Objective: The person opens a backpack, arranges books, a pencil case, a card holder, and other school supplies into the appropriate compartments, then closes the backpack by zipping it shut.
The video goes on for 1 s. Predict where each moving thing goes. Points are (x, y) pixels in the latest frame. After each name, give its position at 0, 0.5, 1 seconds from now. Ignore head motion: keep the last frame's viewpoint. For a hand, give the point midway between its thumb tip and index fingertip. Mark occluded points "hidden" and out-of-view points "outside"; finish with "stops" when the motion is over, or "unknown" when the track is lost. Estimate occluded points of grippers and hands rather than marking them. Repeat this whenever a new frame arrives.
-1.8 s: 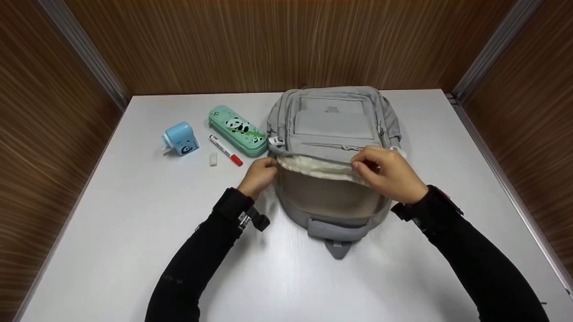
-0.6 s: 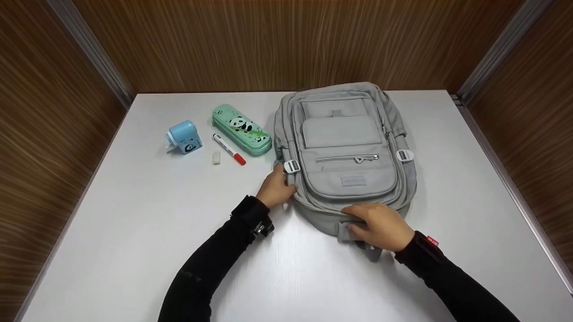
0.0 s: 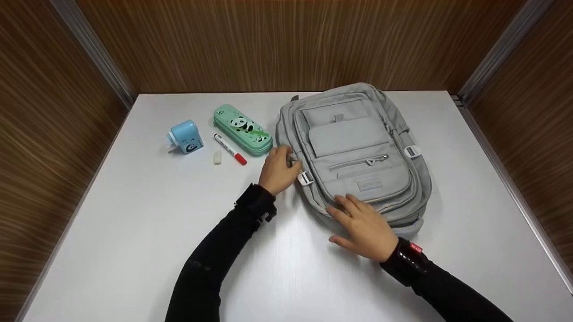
right hand: (335, 219) (361, 212) unknown

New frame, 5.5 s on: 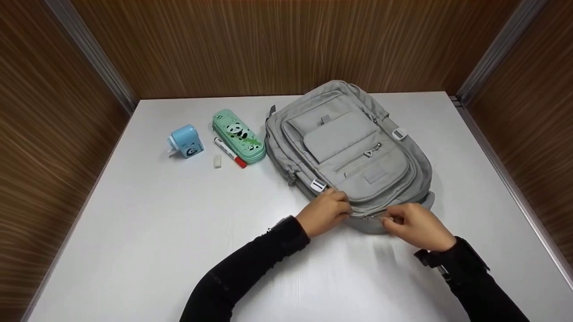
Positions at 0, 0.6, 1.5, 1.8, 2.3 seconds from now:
gray backpack: (349, 157) (345, 162) (336, 166) (337, 166) hidden
left hand: (355, 214) (330, 217) (331, 220) (355, 222) unknown
right hand: (391, 221) (400, 219) (413, 216) (405, 216) unknown

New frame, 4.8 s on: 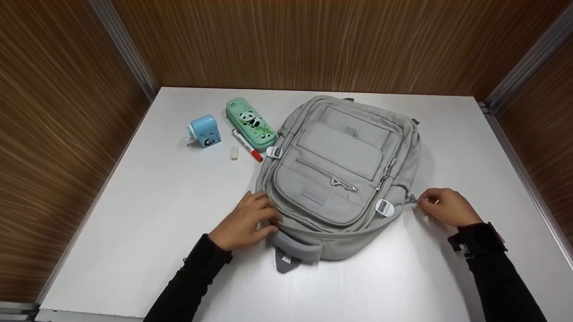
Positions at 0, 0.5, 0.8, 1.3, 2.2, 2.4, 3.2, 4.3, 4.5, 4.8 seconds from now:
left hand: (283, 224) (283, 227) (285, 228) (290, 226) (296, 224) (296, 223) (310, 224) (298, 212) (300, 210) (305, 209)
right hand: (424, 201) (423, 195) (418, 183) (400, 158) (406, 168) (404, 175) (395, 209) (409, 221) (401, 227) (379, 227)

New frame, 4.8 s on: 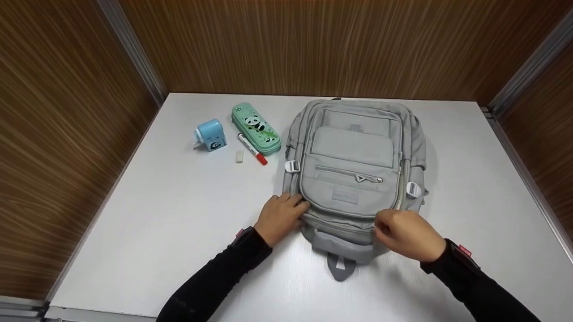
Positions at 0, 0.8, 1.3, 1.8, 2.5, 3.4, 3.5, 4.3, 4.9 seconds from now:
gray backpack: (354, 178) (363, 175) (369, 174) (369, 174) (371, 174) (370, 173) (371, 173) (372, 173) (376, 177)
left hand: (311, 211) (337, 220) (352, 224) (324, 194) (326, 191) (345, 205) (340, 204) (316, 178) (322, 191)
right hand: (386, 228) (369, 229) (361, 233) (387, 235) (376, 242) (373, 227) (378, 228) (372, 233) (365, 212)

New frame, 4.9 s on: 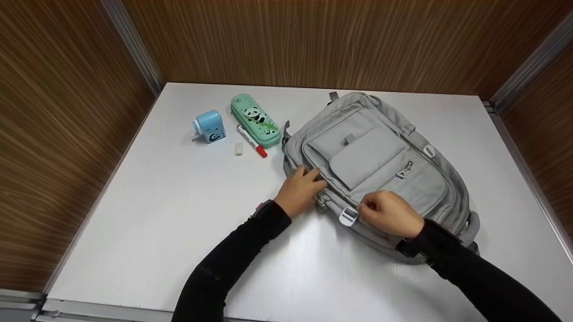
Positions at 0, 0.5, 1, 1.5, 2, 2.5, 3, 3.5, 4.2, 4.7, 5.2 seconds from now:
gray backpack: (377, 174) (382, 176) (382, 176) (381, 177) (379, 177) (378, 175) (379, 174) (374, 173) (358, 169) stops
left hand: (322, 186) (334, 196) (335, 205) (349, 205) (341, 197) (328, 181) (383, 226) (367, 217) (319, 188) (304, 179) (297, 175)
right hand: (365, 209) (346, 194) (366, 173) (394, 170) (398, 176) (402, 180) (423, 175) (419, 181) (397, 186) (386, 194) (359, 214)

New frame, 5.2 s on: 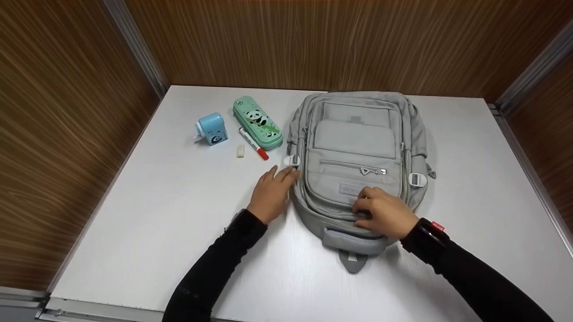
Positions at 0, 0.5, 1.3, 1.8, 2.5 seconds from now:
left hand: (298, 178) (280, 145) (289, 137) (288, 135) (283, 142)
right hand: (359, 217) (362, 210) (376, 189) (386, 159) (392, 130)

